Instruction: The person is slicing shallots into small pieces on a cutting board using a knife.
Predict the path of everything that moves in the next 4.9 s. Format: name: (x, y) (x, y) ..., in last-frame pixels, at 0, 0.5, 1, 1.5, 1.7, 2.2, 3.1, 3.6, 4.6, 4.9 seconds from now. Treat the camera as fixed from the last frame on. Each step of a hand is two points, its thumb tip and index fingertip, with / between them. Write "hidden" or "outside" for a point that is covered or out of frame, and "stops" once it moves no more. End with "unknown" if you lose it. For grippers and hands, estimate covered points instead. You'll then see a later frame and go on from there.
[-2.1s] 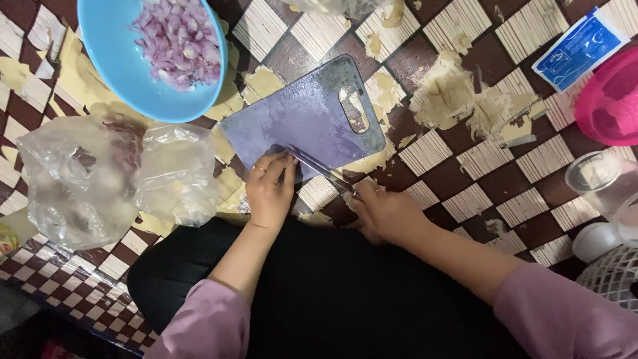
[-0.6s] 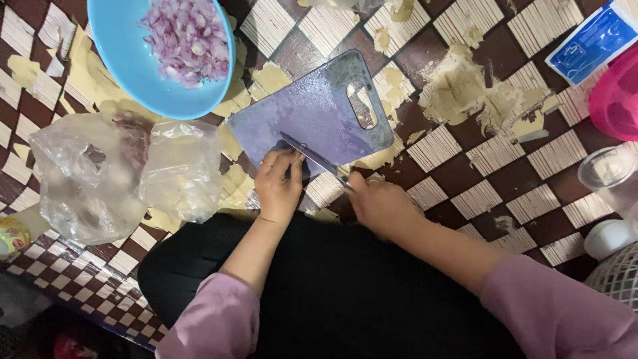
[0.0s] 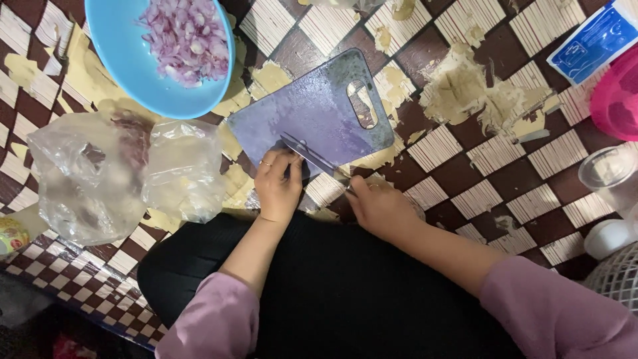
kitchen knife: (325, 166) (322, 164) (310, 155) (318, 160) (317, 158) (316, 159) (307, 154) (314, 160) (313, 156) (314, 161)
right hand: (349, 193)/(360, 190) (345, 196)/(355, 186) (334, 182)/(340, 169) (342, 192)/(351, 179) (338, 188)/(348, 177) (339, 184)/(348, 175) (331, 181)/(337, 165) (339, 187)/(347, 174) (339, 178)/(347, 169) (341, 187)/(346, 173)

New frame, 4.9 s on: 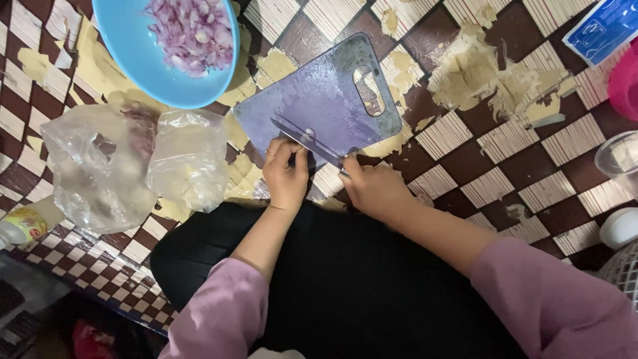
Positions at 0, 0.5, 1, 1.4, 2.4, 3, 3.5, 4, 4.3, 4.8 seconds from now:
right hand: (347, 177)/(353, 162) (337, 167)/(344, 154) (344, 172)/(351, 163) (336, 169)/(344, 156) (335, 169)/(345, 156) (335, 167)/(344, 153) (338, 166)/(347, 150) (339, 173)/(349, 156) (340, 174)/(350, 158) (336, 169)/(345, 153)

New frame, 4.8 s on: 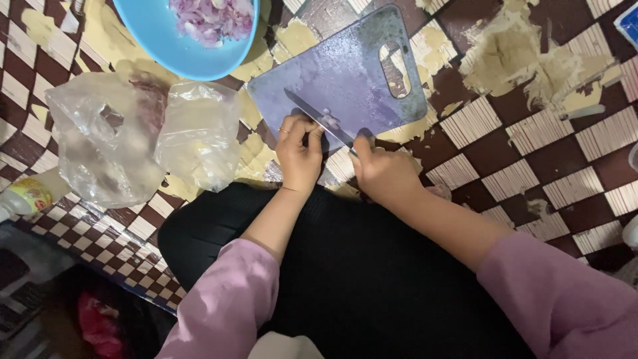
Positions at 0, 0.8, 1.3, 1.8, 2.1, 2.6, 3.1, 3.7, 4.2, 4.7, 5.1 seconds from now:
kitchen knife: (331, 126) (333, 126) (335, 127) (338, 129) (333, 122) (334, 127) (334, 123) (344, 116) (342, 121) (343, 128) (340, 128)
right hand: (353, 156)/(364, 139) (359, 158)/(368, 141) (361, 157)/(370, 142) (364, 161)/(373, 147) (356, 153)/(366, 136) (357, 159)/(369, 142) (361, 150)/(370, 138) (368, 152)/(374, 138) (362, 151)/(374, 137) (366, 159)/(374, 144) (363, 157)/(371, 140)

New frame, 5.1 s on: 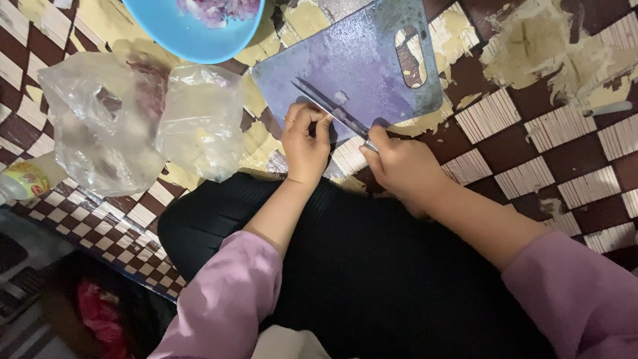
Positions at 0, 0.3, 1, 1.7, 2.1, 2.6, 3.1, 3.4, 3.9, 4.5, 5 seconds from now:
kitchen knife: (343, 120) (337, 113) (350, 122) (339, 116) (350, 115) (346, 117) (345, 113) (345, 116) (341, 113) (335, 107) (344, 113)
right hand: (366, 150)/(374, 133) (360, 144)/(369, 128) (372, 158)/(394, 153) (364, 145)/(375, 127) (372, 151)/(390, 143) (370, 153)/(384, 145) (369, 151)/(388, 137) (369, 152)/(388, 139) (365, 144)/(379, 136) (361, 130)/(375, 117) (369, 142)/(381, 131)

